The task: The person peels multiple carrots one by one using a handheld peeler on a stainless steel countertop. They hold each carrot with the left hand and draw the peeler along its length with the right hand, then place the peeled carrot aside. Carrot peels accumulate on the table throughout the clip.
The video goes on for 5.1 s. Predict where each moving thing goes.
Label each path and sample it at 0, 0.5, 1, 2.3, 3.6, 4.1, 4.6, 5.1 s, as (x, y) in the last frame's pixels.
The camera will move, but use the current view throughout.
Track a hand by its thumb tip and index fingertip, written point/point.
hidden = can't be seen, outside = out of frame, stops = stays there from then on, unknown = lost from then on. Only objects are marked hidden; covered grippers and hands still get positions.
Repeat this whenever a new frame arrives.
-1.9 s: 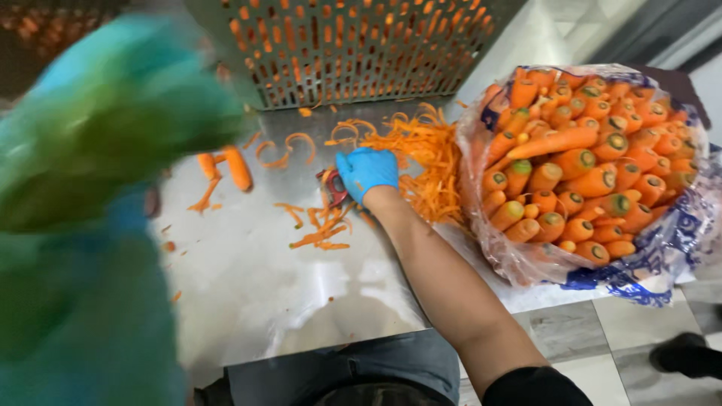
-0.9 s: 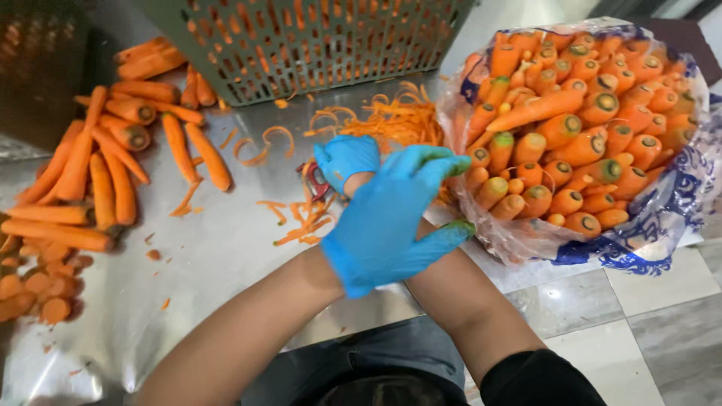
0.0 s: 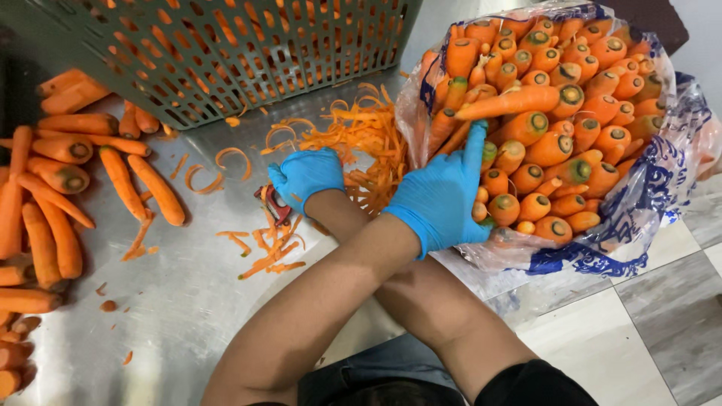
red handheld peeler: (275, 204) (272, 199) (277, 194) (277, 202) (278, 201) (277, 203) (274, 201) (262, 181)
slender carrot: hidden hidden hidden hidden hidden hidden (295, 67) (159, 101)
bunch of unpeeled carrots: (478, 203) (477, 196) (478, 184) (217, 151) stops
pair of unpeeled carrots: hidden hidden hidden hidden (479, 178) (494, 192) (313, 135) (256, 137)
curved peeled carrot: (123, 183) (123, 183) (123, 183) (101, 187) (87, 180) stops
left hand: (488, 227)/(484, 121) (477, 218)/(490, 187) (490, 208)/(494, 173) (160, 166)/(147, 152) (473, 212)/(464, 179) (478, 207)/(496, 193) (277, 96)/(263, 69) (102, 124)/(109, 99)
right hand: (273, 171)/(293, 184) (269, 166)/(287, 179) (274, 163)/(295, 173) (266, 170)/(289, 180) (268, 166)/(288, 174) (272, 172)/(288, 181) (268, 166)/(282, 175) (264, 156)/(278, 161)

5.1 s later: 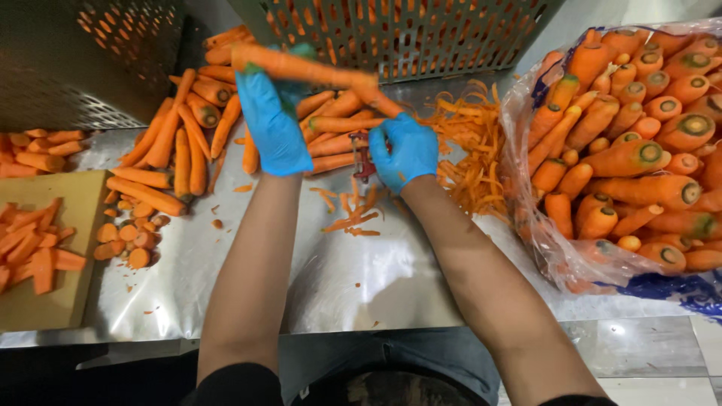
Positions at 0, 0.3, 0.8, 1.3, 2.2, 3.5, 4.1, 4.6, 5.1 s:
red handheld peeler: (362, 156) (374, 166) (394, 183) (390, 182) (399, 182) (436, 159) (385, 182) (426, 150) (438, 145)
slender carrot: (305, 68) (368, 174) (367, 196) (367, 193) (366, 192) (384, 178) (358, 180) (377, 167) (380, 167)
left hand: (261, 79)/(269, 60) (354, 175)/(363, 159) (371, 209)/(362, 194) (362, 198)/(354, 197) (360, 204)/(347, 196) (351, 206)/(346, 198) (355, 185)/(351, 179) (356, 192)/(348, 180) (358, 198)/(354, 187)
right hand: (371, 134)/(380, 141) (373, 138)/(374, 135) (385, 158)/(398, 165) (405, 157)/(418, 165) (409, 144)/(425, 160) (438, 133)/(448, 148) (393, 149)/(410, 167) (442, 124)/(450, 137) (453, 116)/(461, 132)

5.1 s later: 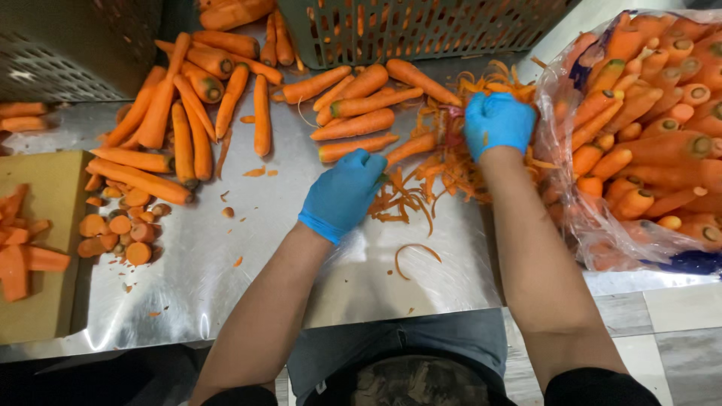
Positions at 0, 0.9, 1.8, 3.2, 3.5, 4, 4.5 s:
red handheld peeler: (453, 127) (445, 128) (440, 136) (457, 131) (458, 140) (452, 130) (400, 160)
slender carrot: (406, 150) (397, 151) (403, 162) (406, 158) (406, 159) (413, 158) (412, 184)
left hand: (382, 182)/(379, 171) (375, 175)/(369, 158) (383, 187)/(379, 171) (360, 180)/(373, 166) (358, 181)/(371, 168) (368, 178)/(371, 165) (380, 175)/(390, 157)
right hand: (472, 98)/(477, 115) (468, 94)/(477, 116) (459, 106)/(464, 126) (473, 95)/(482, 114) (463, 111)/(473, 125) (467, 102)/(476, 118) (405, 141)/(418, 152)

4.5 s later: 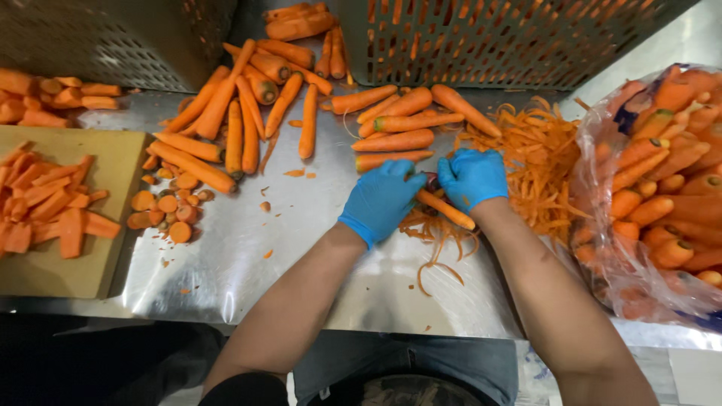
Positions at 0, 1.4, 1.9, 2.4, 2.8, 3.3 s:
red handheld peeler: (432, 183) (491, 151) (462, 173) (425, 188) (435, 187) (453, 172)
slender carrot: (442, 208) (417, 175) (426, 183) (415, 193) (415, 192) (428, 189)
left hand: (412, 194)/(424, 178) (405, 198)/(396, 187) (415, 200)/(408, 188) (410, 195)/(404, 188) (416, 201)/(407, 192) (420, 211)/(416, 212)
right hand: (440, 165)/(451, 177) (506, 131)/(508, 152) (491, 146)/(495, 162) (465, 156)/(470, 170) (473, 153)/(479, 168) (476, 149)/(484, 161)

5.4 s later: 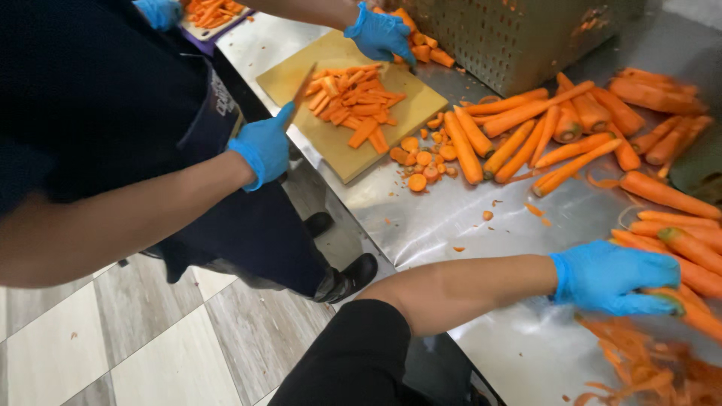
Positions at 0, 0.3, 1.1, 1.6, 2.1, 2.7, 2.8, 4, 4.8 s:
red handheld peeler: hidden (699, 347) (689, 352) (655, 336) outside (644, 401) outside outside (653, 349)
slender carrot: (690, 312) (660, 333) (585, 242) (629, 311) (607, 264) (584, 211) stops
green-topped tapered carrot: (665, 293) (665, 293) (665, 293) (665, 293) (665, 293) (675, 276) (662, 266) (688, 329) (655, 343)
left hand: (677, 310)/(673, 293) (683, 301)/(689, 294) (608, 228)/(622, 233) (631, 323)/(650, 311) (611, 239)/(624, 205) (624, 273)/(629, 257) (627, 268)/(632, 249) (629, 298)/(615, 294) (639, 344)/(615, 334)

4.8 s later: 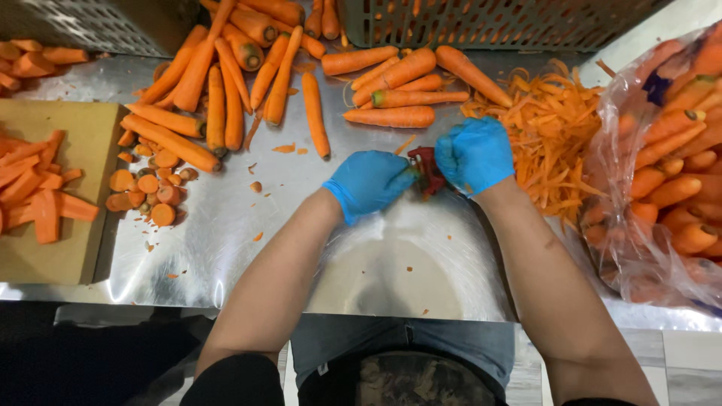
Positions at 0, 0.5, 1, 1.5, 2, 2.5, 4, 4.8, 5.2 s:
red handheld peeler: (425, 169) (448, 136) (468, 130) (494, 122) (501, 132) (486, 135) (472, 146) (426, 163) (483, 123)
green-topped tapered carrot: (415, 171) (418, 151) (425, 156) (434, 162) (435, 153) (435, 157) (431, 148) (418, 163) (434, 149)
left hand: (415, 176)/(403, 179) (430, 157)/(431, 158) (434, 151)/(438, 146) (410, 173)/(396, 176) (412, 169)/(400, 167) (410, 177)/(400, 171) (386, 156)/(387, 168) (408, 162)/(405, 179) (396, 156)/(387, 173)
right hand: (441, 145)/(456, 156) (452, 140)/(463, 144) unknown

